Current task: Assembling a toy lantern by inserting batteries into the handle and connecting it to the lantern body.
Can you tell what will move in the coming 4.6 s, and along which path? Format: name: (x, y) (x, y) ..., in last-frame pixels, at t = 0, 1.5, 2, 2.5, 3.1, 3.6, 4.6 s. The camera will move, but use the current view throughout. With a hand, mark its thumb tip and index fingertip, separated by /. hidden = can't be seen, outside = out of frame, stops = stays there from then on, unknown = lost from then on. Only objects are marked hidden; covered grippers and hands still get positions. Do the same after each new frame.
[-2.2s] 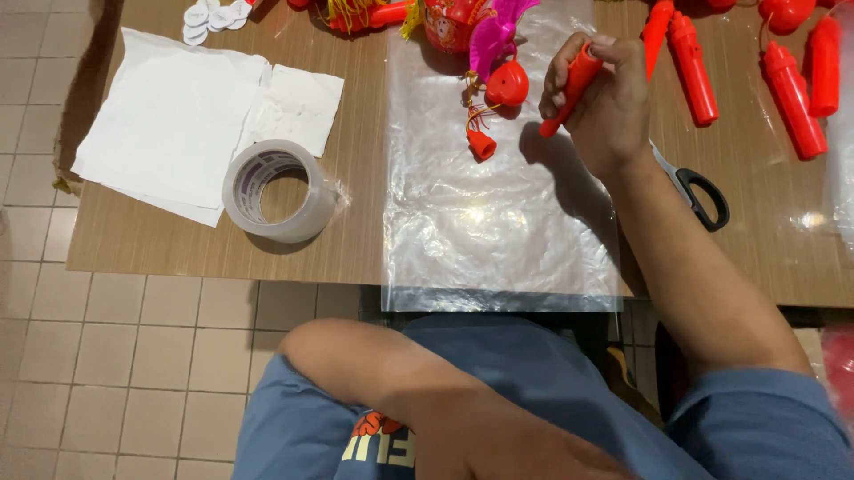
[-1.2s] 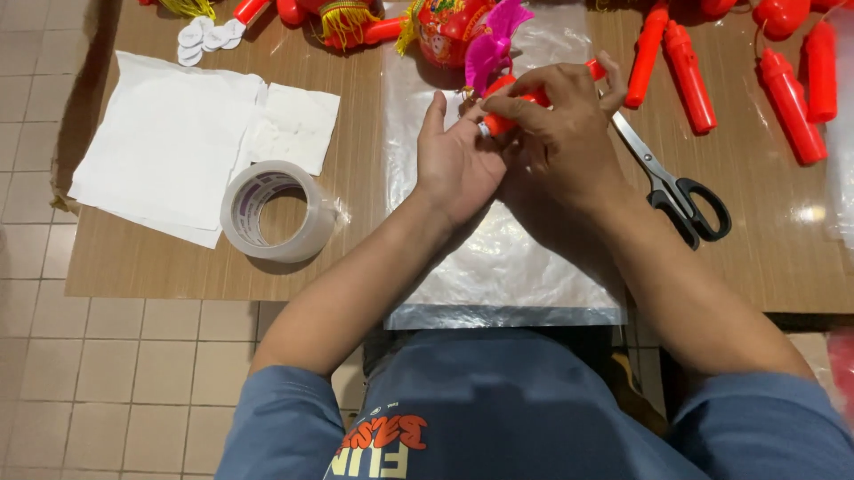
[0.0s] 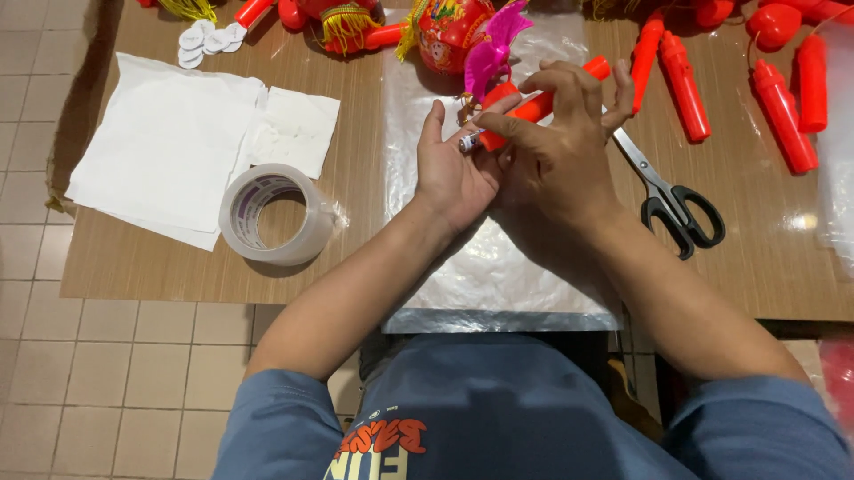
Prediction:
red tube lantern handle: (540, 105) (565, 127) stops
blue and white AA battery: (470, 143) (473, 128) (491, 134) (616, 86) (729, 42) (717, 60) (717, 60)
blue and white AA battery: hidden (480, 144) (498, 138) (629, 86) (739, 42) (774, 30) (733, 60)
left hand: (441, 98)/(513, 100) (433, 89)/(504, 83) (458, 94)/(523, 95) (453, 94)/(518, 90) (449, 91)/(514, 95) stops
right hand: (488, 125)/(478, 121) (505, 146)/(492, 102) (499, 154)/(475, 120) (704, 1)/(714, 12) (706, 51)/(720, 33) (734, 31)/(749, 35) (702, 80)/(751, 45)

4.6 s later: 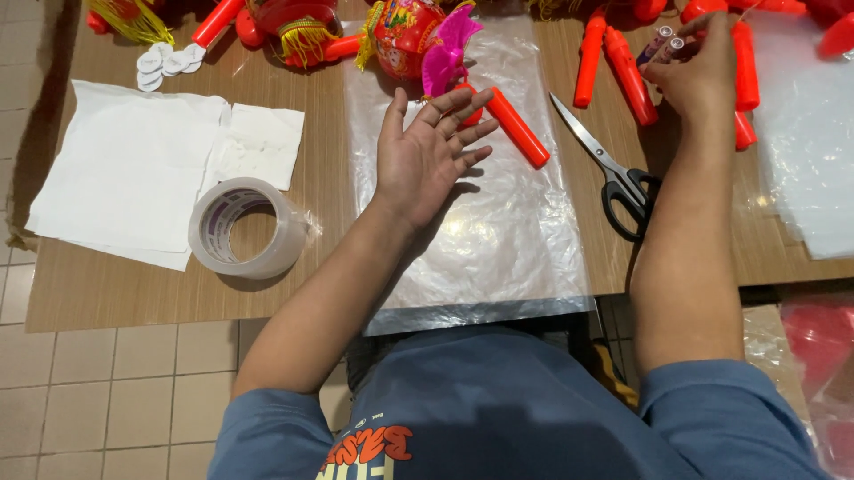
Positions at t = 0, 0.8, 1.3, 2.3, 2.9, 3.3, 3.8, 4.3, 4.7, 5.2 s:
red tube lantern handle: (518, 127) (511, 125) (514, 93) (494, 101) (491, 104) (487, 102) (488, 100) (487, 100) (485, 110) (474, 104)
small red handle cap: hidden (442, 166) (446, 115) (442, 114) (437, 111) (434, 108) (436, 107) (436, 107) (428, 107) (424, 91)
left hand: (403, 90)/(469, 95) (431, 171)/(446, 160) (442, 131)/(449, 124) (434, 116)/(435, 131) (434, 112)/(432, 130) (430, 100)/(429, 130) (431, 97)/(421, 135) (431, 96)/(426, 136) (432, 114)/(437, 100) (425, 91)/(411, 71)
right hand: (647, 71)/(686, 36) (498, 138)/(525, 121) (509, 111)/(512, 84) (493, 116)/(493, 91) (487, 121)/(489, 96) (486, 117)/(489, 93) (484, 115)/(491, 92) (483, 112)/(490, 92) (482, 125)/(481, 103) (481, 114)/(477, 109)

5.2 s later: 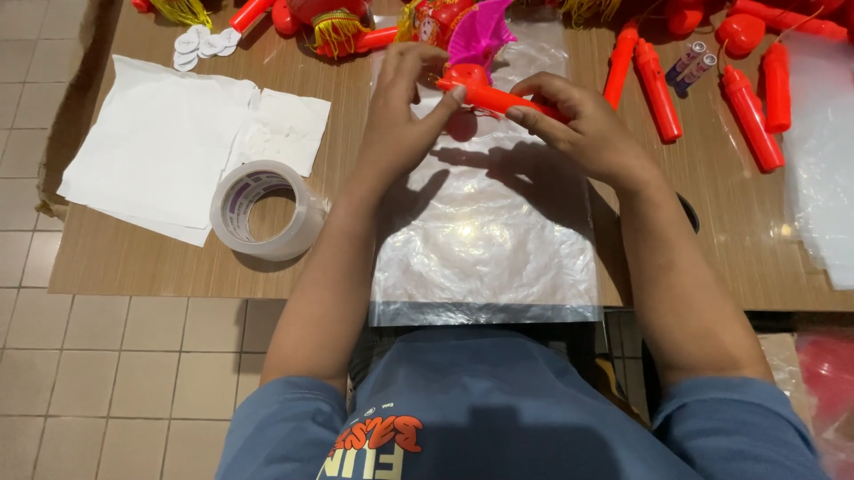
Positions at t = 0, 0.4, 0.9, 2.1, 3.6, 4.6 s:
red tube lantern handle: (507, 104) (497, 102) (496, 102) (486, 91) (486, 100) (616, 36)
small red handle cap: (456, 88) (439, 78) (448, 71) (437, 56) (438, 64) hidden
red toy lantern with pink roof and yellow tassel: (444, 24) (444, 24) (444, 24) (444, 24) (444, 24) (547, 158)
left hand: (457, 88)/(445, 68) (448, 67)/(445, 100) (456, 76)/(457, 87) (444, 68)/(450, 79) (450, 70)/(454, 80) (496, 190)/(516, 107)
right hand: (511, 114)/(507, 110) (488, 120)/(499, 94) (514, 88)/(508, 121) (512, 96)/(505, 127) (505, 106)/(492, 136) (647, 22)/(581, 34)

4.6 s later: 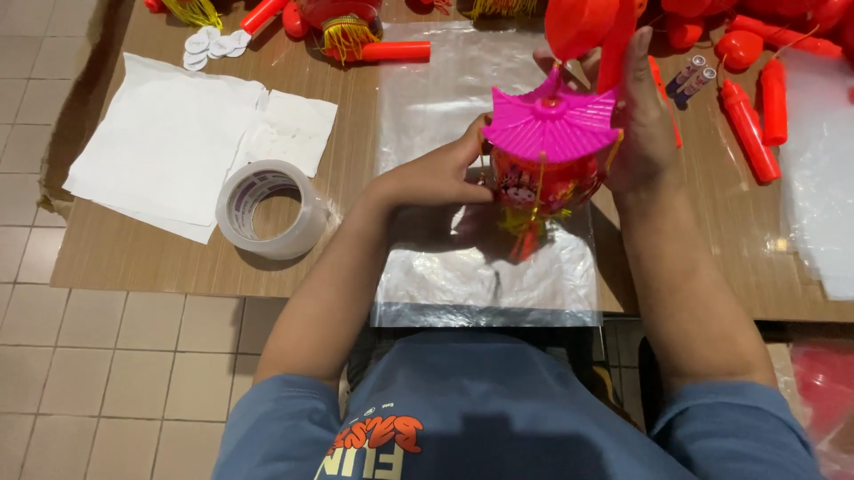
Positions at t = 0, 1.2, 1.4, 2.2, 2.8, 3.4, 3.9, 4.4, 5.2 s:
red tube lantern handle: (615, 51) (564, 71) (530, 93) (514, 132) hidden hidden hidden hidden (493, 85)
small red handle cap: hidden (587, 13) (546, 42) (510, 93) hidden hidden hidden hidden hidden
red toy lantern with pink roof and yellow tassel: (547, 167) (493, 86) (472, 87) (447, 129) (452, 132) (481, 117) (475, 138) (474, 126) (477, 130)
small folded white tissue: (294, 131) (294, 131) (294, 131) (294, 131) (294, 131) (323, 120) (366, 110) (507, 117) (497, 111)
left hand: (496, 197)/(517, 116) (497, 121)/(466, 61) (476, 97)/(451, 71) (413, 113)/(382, 109) (266, 164)/(259, 159) (317, 117)/(309, 117) (345, 55)/(310, 83) (507, 150)/(514, 111) (491, 133)/(496, 97)
right hand: (645, 38)/(582, 48) (544, 95)/(537, 67) (515, 118)/(504, 90) (512, 135)/(528, 95) (433, 176)/(439, 134) (466, 162)/(510, 88) (468, 185)/(483, 101) (480, 173)/(497, 94) (470, 173)/(505, 83)

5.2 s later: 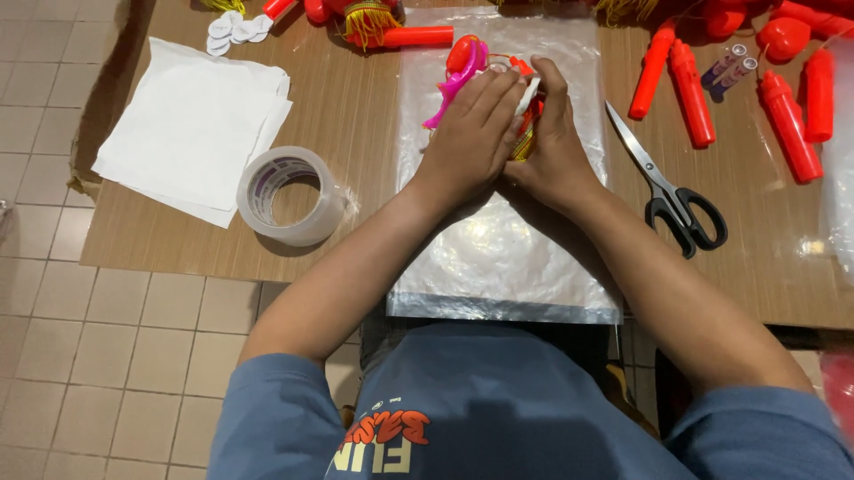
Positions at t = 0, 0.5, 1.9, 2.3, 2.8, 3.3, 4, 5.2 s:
red toy lantern with pink roof and yellow tassel: (504, 113) (510, 116) (503, 112) (502, 105) (506, 84) (506, 99) (497, 106) (509, 107)
small folded white tissue: (526, 93) (531, 92) (523, 86) (525, 87) (474, 71) (484, 73) (479, 78) (503, 83)
left hand: (519, 117)/(526, 79) (515, 120)/(529, 77) (510, 112)/(520, 67) (517, 115)/(524, 61) (477, 88)/(476, 40) (479, 92)/(492, 47) (467, 88)/(497, 50) (493, 105)/(514, 54)
right hand: (494, 159)/(537, 64) (494, 154)/(531, 73) (486, 163)/(519, 82) (502, 158)/(523, 71) (503, 152)/(535, 65) (488, 162)/(514, 86) (486, 177)/(517, 81) (495, 169)/(523, 77)

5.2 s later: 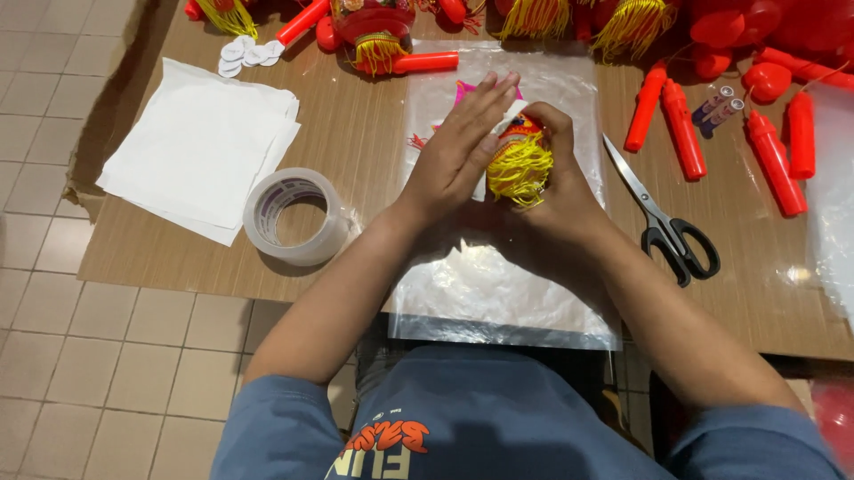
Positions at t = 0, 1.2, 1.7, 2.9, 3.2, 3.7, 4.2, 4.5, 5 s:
red toy lantern with pink roof and yellow tassel: (510, 140) (512, 159) (506, 143) (508, 149) (498, 158) (510, 140) (502, 144) (501, 142) (508, 147)
small folded white tissue: (504, 117) (495, 148) (481, 112) (513, 123) (512, 126) (506, 103) (490, 103) (479, 108) (496, 107)
left hand: (495, 137)/(516, 92) (490, 141)/(526, 107) (485, 128)/(474, 129) (509, 144)/(509, 135) (503, 143)/(504, 136) (495, 132)/(500, 116) (481, 118)/(486, 105) (475, 117)/(478, 117) (490, 128)/(494, 116)
right hand: (496, 197)/(524, 113) (487, 217)/(519, 115) (472, 220)/(505, 122) (485, 209)/(513, 117) (485, 216)/(507, 118) (501, 192)/(527, 104) (502, 209)/(515, 108) (497, 205)/(524, 109) (481, 209)/(519, 119)

